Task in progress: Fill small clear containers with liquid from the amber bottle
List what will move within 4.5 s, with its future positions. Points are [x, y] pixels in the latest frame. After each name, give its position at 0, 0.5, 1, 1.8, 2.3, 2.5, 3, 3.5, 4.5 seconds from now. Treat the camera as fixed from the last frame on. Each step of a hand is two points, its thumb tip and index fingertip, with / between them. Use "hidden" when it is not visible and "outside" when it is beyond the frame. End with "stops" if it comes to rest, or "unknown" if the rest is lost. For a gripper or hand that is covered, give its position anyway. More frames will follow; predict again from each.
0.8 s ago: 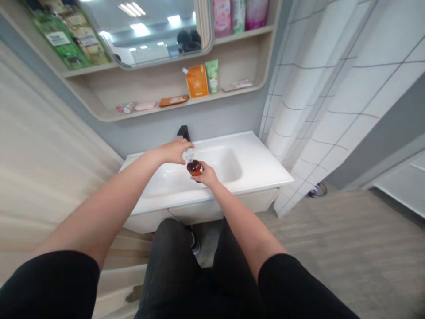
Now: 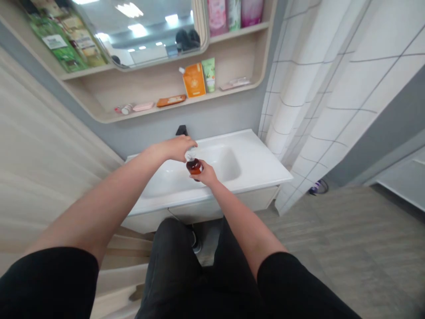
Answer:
amber bottle: [194, 167] [194, 168] [194, 172] [232, 154] [246, 155] [253, 155] stops
small clear bottle: [190, 154] [187, 155] [177, 164] [170, 178] [172, 177] [172, 176] [177, 178] [195, 174] [196, 176]
left hand: [185, 161]/[198, 149] [184, 163]/[194, 148] [180, 168]/[172, 157] [176, 182]/[168, 174] [176, 181]/[167, 175] [176, 180]/[168, 174] [176, 182]/[175, 175] [164, 179]/[164, 175] [169, 180]/[168, 178]
right hand: [190, 177]/[195, 162] [190, 177]/[195, 162] [189, 180]/[193, 165] [226, 157]/[235, 148] unknown

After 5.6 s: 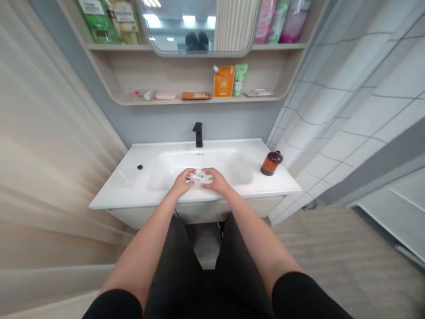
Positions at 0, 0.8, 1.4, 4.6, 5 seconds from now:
white pump top with tube: [193, 177] [196, 176] [193, 178] [103, 184] [103, 184]
left hand: [195, 181]/[196, 175] [195, 180]/[195, 174] [194, 182]/[197, 174] [152, 171]/[148, 171] [154, 171]/[153, 169]

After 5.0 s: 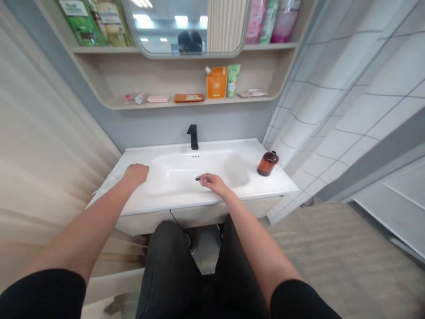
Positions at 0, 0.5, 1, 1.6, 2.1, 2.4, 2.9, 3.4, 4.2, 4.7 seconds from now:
amber bottle: [267, 163] [267, 163] [268, 163] [216, 171] [197, 181] stops
black bottle cap: hidden [180, 186] [179, 184] [182, 175] [192, 170] [193, 171] stops
left hand: [148, 176]/[147, 174] [187, 187]/[187, 186] [185, 186]/[183, 185] [185, 174]/[183, 172] [196, 171]/[196, 167] [196, 171]/[196, 169] [199, 171]/[196, 171] [198, 171]/[195, 171] [194, 174]/[194, 163] [197, 175]/[194, 164]
right hand: [200, 183]/[199, 180] [216, 174]/[216, 169] [258, 167]/[275, 159] [210, 178]/[216, 165] [191, 189]/[195, 174] stops

